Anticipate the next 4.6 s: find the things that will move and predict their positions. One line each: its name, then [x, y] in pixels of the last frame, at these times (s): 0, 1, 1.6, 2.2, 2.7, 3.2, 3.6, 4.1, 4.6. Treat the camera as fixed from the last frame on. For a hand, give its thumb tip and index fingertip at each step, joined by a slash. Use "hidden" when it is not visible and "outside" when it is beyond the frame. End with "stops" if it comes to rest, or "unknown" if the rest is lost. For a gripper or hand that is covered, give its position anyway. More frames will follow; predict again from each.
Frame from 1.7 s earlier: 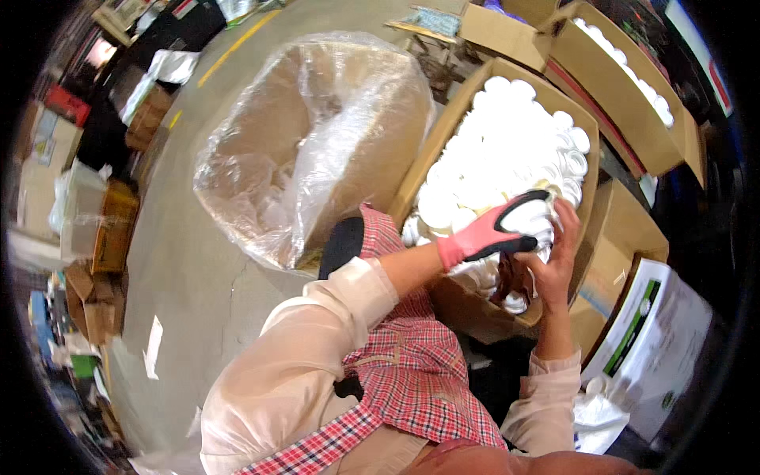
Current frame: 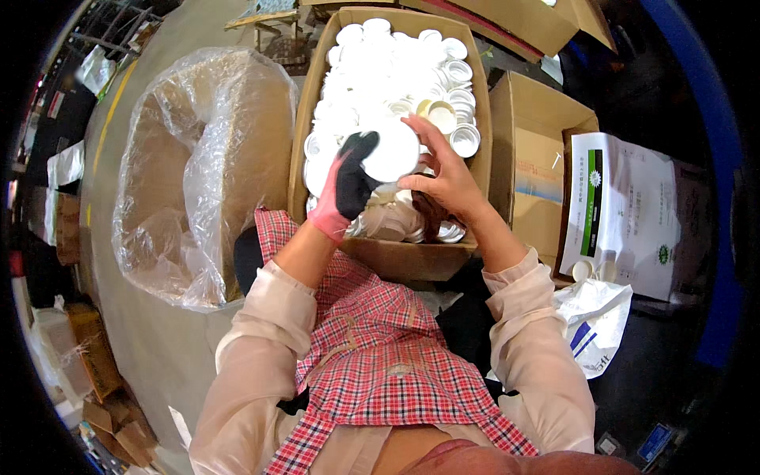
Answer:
stack of white plastic lids: hidden [390, 143] [393, 137] [389, 155] [394, 152] [388, 149] [420, 163] [218, 99] hidden
left hand: [356, 137]/[370, 127] [373, 147]/[377, 121] [358, 123]/[389, 113] [395, 178]/[381, 121] [405, 172]/[391, 120] [404, 167]/[397, 121] [421, 177]/[407, 153] [219, 144]/[253, 97] [367, 197]/[370, 174]
right hand: [400, 188]/[406, 128] [463, 172]/[467, 167] [438, 164]/[451, 126] [402, 187]/[403, 138] [394, 182]/[411, 132] [392, 188]/[406, 136] [445, 130]/[439, 150] [426, 156]/[428, 146] [387, 220]/[384, 204]

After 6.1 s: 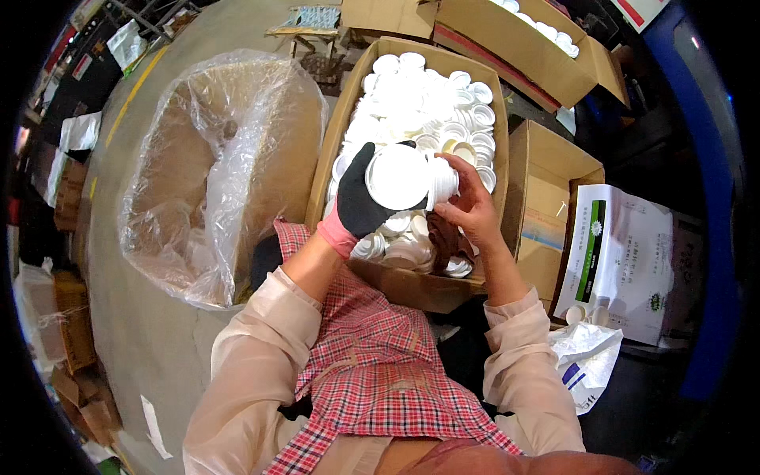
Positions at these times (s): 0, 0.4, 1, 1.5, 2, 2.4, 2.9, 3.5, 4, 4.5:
stack of white plastic lids: [399, 177] [415, 184] [414, 186] [433, 194] [438, 191] [401, 169] [189, 181] hidden hidden hidden
stack of white plastic lids: hidden hidden hidden hidden hidden hidden hidden [342, 146] [386, 157] [418, 184]
left hand: [418, 199]/[407, 151] [425, 198]/[423, 156] [419, 192]/[419, 155] [442, 218]/[432, 161] [419, 179]/[431, 185] [361, 163]/[374, 150] [322, 138]/[341, 127] [322, 140]/[352, 133] [395, 181]/[388, 138] [425, 214]/[416, 153]
right hand: [436, 210]/[445, 157] [424, 216]/[430, 172] [422, 218]/[428, 174] [458, 179]/[453, 157] [487, 156]/[446, 158] [455, 167]/[433, 167] [352, 225]/[339, 215] [374, 232]/[367, 218] [440, 194]/[471, 153] [420, 211]/[435, 164]

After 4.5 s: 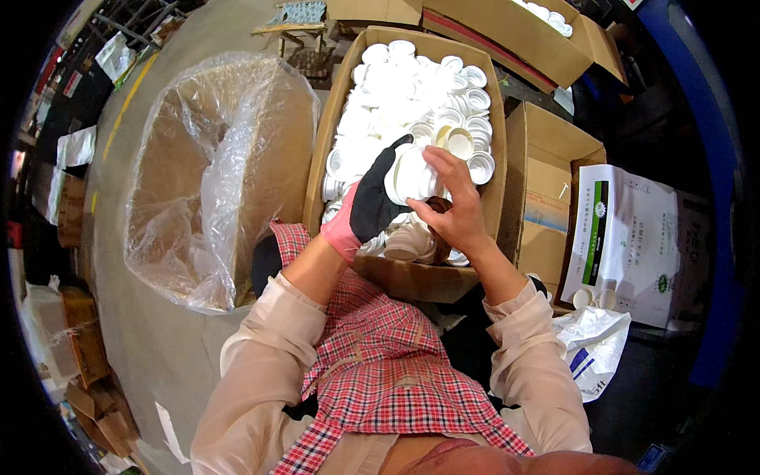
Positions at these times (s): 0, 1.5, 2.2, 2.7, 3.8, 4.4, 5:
stack of white plastic lids: [412, 175] [431, 187] [422, 180] [392, 161] hidden hidden hidden
stack of white plastic lids: hidden hidden hidden hidden [349, 148] [383, 172] [405, 174]
left hand: [421, 205]/[408, 143] [430, 205]/[412, 173] [409, 172]/[410, 165] [352, 152]/[378, 142] [307, 127]/[358, 110] [414, 189]/[402, 141] [407, 189]/[401, 142]
right hand: [416, 202]/[428, 154] [457, 155]/[447, 175] [471, 141]/[440, 143] [426, 193]/[429, 152] [392, 220]/[393, 211] [429, 203]/[428, 144] [405, 205]/[425, 152]

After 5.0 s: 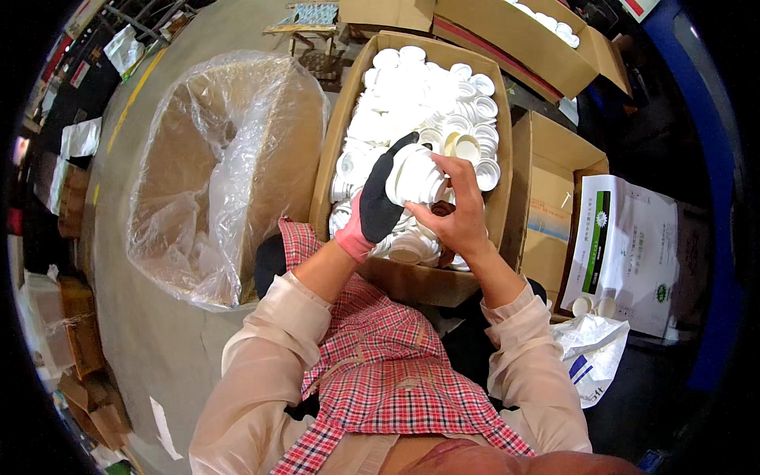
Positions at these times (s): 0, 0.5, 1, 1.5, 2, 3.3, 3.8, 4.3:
stack of white plastic lids: [416, 177] [413, 176] [430, 185] [434, 192] [412, 169] hidden hidden hidden
stack of white plastic lids: hidden hidden hidden hidden hidden [375, 152] [382, 164] [337, 133]
left hand: [417, 192]/[412, 145] [414, 184]/[412, 143] [443, 209]/[435, 161] [432, 208]/[419, 185] [385, 151]/[410, 151] [350, 141]/[385, 130] [414, 187]/[392, 148] [289, 121]/[330, 96]
right hand: [414, 207]/[436, 156] [414, 208]/[431, 158] [453, 163]/[440, 161] [459, 153]/[445, 178] [437, 190]/[437, 152] [409, 201]/[407, 175] [430, 173]/[433, 157] [365, 227]/[367, 198]

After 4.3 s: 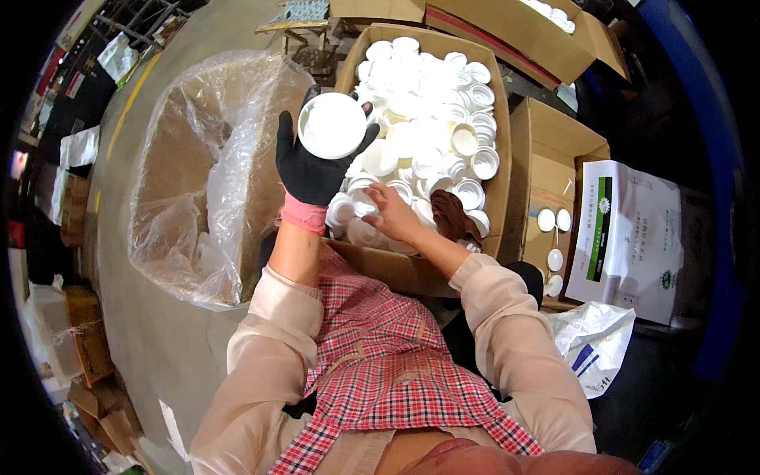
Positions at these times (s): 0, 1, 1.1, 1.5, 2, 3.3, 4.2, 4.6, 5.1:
stack of white plastic lids: [331, 126] [395, 165] [401, 163] [412, 167] [406, 167] [430, 184] [432, 173] [431, 179] [395, 154]
left hand: [282, 117]/[322, 90] [405, 168]/[406, 134] [408, 170]/[407, 133] [414, 179]/[408, 134] [409, 171]/[405, 132] [425, 201]/[415, 174] [443, 200]/[419, 167] [441, 203]/[411, 163] [371, 142]/[399, 140]
right hand: [366, 221]/[366, 192] [444, 175]/[439, 131] [442, 183]/[446, 129] [416, 201]/[428, 148] [426, 197]/[411, 162] [448, 142]/[438, 167] [486, 140]/[448, 159] [469, 139]/[446, 163] [452, 218]/[451, 205]

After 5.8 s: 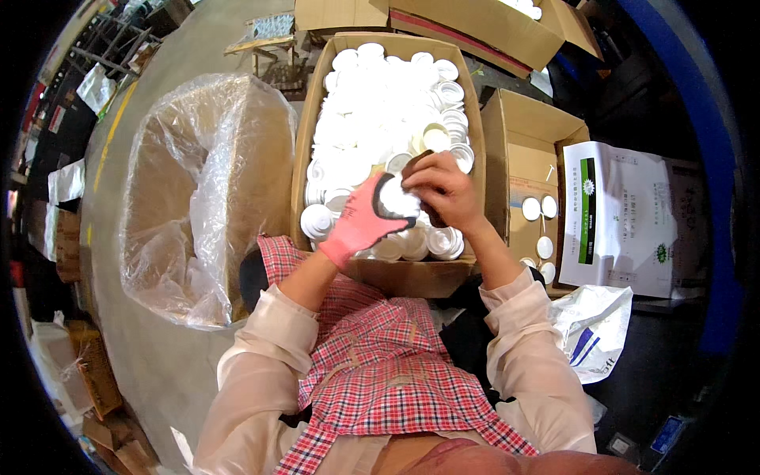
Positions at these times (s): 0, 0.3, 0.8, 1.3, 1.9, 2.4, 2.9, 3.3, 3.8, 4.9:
brown cloth: [427, 190] [441, 212] [395, 211] [439, 213] [412, 210] stops
stack of white plastic lids: [399, 198] [376, 168] [378, 164] [299, 156] [190, 229] stops
stack of white plastic lids: hidden hidden hidden hidden hidden hidden [388, 183] [344, 159] [353, 170] [368, 178]
left hand: [409, 222]/[389, 177] [374, 181]/[374, 155] [361, 173]/[374, 165] [276, 179]/[288, 158] [282, 159]/[296, 149] [303, 160]/[315, 152] [365, 179]/[371, 175] [312, 155]/[337, 142] [321, 169]/[349, 151] [376, 197]/[363, 148]
right hand: [416, 188]/[410, 183] [424, 186]/[422, 180] [390, 206]/[388, 198] [444, 185]/[439, 179] [341, 239]/[329, 207] [390, 216]/[396, 188] [411, 170]/[405, 174] [385, 206]/[394, 199] [399, 187]/[399, 165] [384, 207]/[372, 164]

